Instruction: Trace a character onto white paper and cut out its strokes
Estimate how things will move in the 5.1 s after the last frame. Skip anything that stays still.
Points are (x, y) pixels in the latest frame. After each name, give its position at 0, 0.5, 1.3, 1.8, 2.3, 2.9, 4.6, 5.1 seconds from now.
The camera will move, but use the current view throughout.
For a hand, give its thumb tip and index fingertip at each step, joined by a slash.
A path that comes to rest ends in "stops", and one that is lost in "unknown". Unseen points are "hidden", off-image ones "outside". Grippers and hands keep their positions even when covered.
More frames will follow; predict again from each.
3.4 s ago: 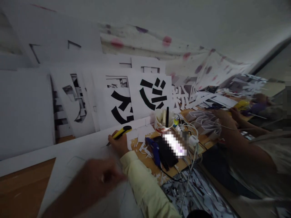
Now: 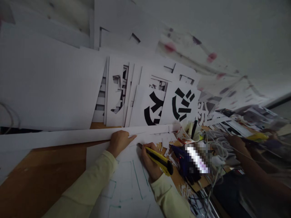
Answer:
yellow and black utility knife: (157, 158) (155, 160) (156, 163) (153, 163) (156, 167) (158, 167) (164, 175) (160, 166)
right hand: (143, 146)/(143, 149) (142, 149)/(143, 151) (142, 149)/(142, 150) (141, 150)/(141, 150) (142, 151)/(141, 152) (143, 153)/(143, 154) (147, 160)/(146, 163) (145, 150)/(143, 148)

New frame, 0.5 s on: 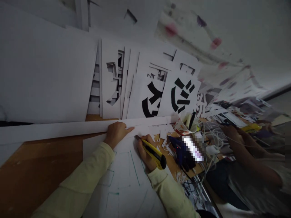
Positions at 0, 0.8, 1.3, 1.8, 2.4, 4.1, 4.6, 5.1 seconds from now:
yellow and black utility knife: (153, 151) (153, 153) (151, 153) (154, 156) (155, 157) (161, 164) (157, 156) (154, 153)
right hand: (139, 140)/(141, 142) (140, 140)/(140, 141) (139, 141)/(139, 141) (140, 142)/(139, 143) (141, 144)/(141, 145) (145, 150)/(144, 154) (143, 141)/(141, 139) (141, 140)/(140, 141)

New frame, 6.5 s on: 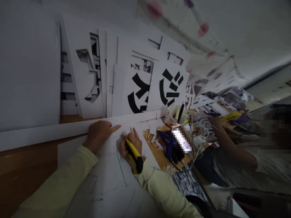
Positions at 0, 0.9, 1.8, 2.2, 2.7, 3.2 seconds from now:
yellow and black utility knife: (134, 154) (134, 154) (140, 154) (144, 157) (146, 154) (149, 154)
right hand: (125, 141)/(124, 142) (124, 140)/(124, 143) (126, 143)/(125, 145) (128, 147)/(127, 150) (129, 147)/(128, 149) (134, 141)/(133, 141)

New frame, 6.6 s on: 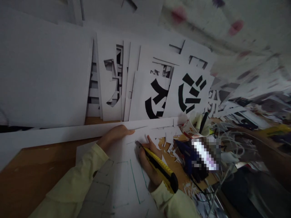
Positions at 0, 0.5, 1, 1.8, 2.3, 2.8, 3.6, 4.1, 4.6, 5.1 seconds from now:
yellow and black utility knife: (159, 167) (160, 164) (169, 164) (172, 175) (173, 175) (176, 175) (175, 171) (159, 167) (157, 167) (156, 167)
white sheet with green traced outlines: hidden hidden (122, 186) (123, 194) (123, 193) (124, 197) (126, 191) (127, 188) (127, 185) (127, 185)
right hand: (142, 148)/(140, 148) (142, 150)/(141, 153) (152, 149)/(151, 148) (158, 157)/(156, 155) (159, 156)/(159, 155) (160, 154)/(159, 154) (158, 151)/(157, 152) (146, 150)/(145, 150) (142, 149)/(140, 150) (140, 149)/(139, 149)

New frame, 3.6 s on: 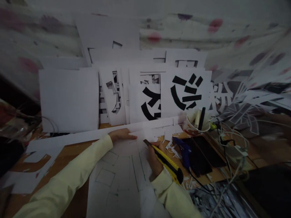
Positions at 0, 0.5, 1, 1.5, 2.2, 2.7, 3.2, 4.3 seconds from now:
yellow and black utility knife: (166, 162) (150, 157) (149, 157) (148, 156) (145, 159) (146, 161) (148, 166) (152, 171)
right hand: (151, 145)/(151, 147) (140, 144)/(140, 144) (138, 144)/(137, 145) (136, 144)/(136, 144) (135, 146)/(134, 146) (136, 148)/(134, 148) (137, 151)/(136, 152) (140, 152)/(141, 153)

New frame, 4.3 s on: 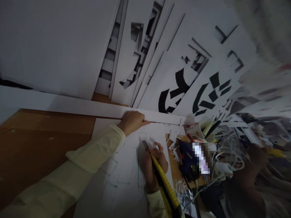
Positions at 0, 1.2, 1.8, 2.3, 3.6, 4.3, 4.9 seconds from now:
yellow and black utility knife: (163, 181) (160, 163) (155, 165) (151, 160) (149, 158) (160, 163) (160, 161)
right hand: (148, 150)/(147, 151) (145, 140)/(145, 141) (145, 144)/(145, 144) (143, 143)/(142, 141) (142, 142)/(141, 140) (147, 141)/(146, 141) (143, 141)/(143, 144)

